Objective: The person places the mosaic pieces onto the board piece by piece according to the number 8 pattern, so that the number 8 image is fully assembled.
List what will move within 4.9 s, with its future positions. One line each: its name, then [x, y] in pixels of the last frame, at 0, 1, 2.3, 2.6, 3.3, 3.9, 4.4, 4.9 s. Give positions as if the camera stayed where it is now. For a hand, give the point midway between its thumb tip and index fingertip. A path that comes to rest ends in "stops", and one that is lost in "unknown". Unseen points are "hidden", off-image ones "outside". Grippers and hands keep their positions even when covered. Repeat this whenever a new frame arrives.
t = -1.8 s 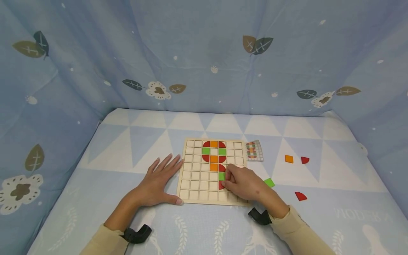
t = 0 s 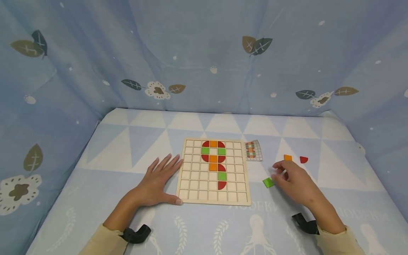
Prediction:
orange square tile: [288, 158] [281, 161] [213, 186] stops
red quarter-circle tile: [299, 196] [299, 196] [299, 196] [299, 196] [299, 196] [298, 195] [286, 184] [255, 174]
right hand: [271, 172] [279, 164] [212, 184] [227, 181] [294, 193] [297, 198] [285, 187] [255, 175]

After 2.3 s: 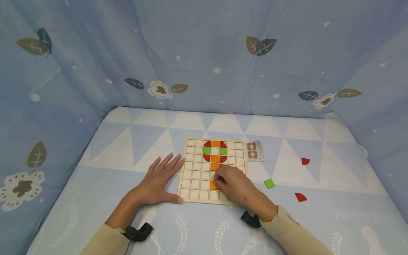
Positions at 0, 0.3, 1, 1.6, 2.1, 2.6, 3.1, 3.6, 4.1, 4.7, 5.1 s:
red quarter-circle tile: [300, 197] [300, 197] [300, 197] [300, 196] [288, 186] [257, 174] [237, 167] [223, 165] [208, 167] stops
right hand: [213, 184] [228, 182] [296, 194] [298, 199] [286, 188] [257, 175] [237, 167] [221, 163] [205, 164] [202, 167] [208, 168]

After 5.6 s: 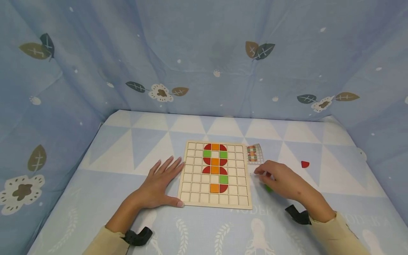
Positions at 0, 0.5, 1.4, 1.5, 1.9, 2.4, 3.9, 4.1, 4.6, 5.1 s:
green square tile: [268, 188] [271, 188] [218, 174] [211, 175] [205, 177] stops
red quarter-circle tile: [305, 164] [305, 164] [305, 164] [305, 164] [305, 164] [305, 164] [302, 169] [301, 169] [269, 170] [215, 178]
right hand: [254, 178] [270, 191] [219, 173] [211, 173] [204, 174] [205, 177] [303, 172] [302, 172] [270, 172] [215, 178]

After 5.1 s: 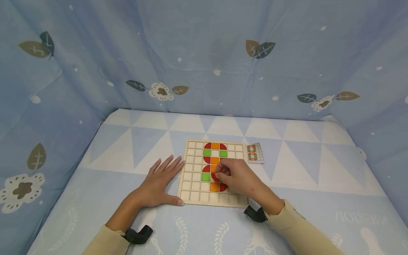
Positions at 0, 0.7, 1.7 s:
red quarter-circle tile: [215, 177] [204, 185] hidden
right hand: [215, 177] [203, 183] unknown

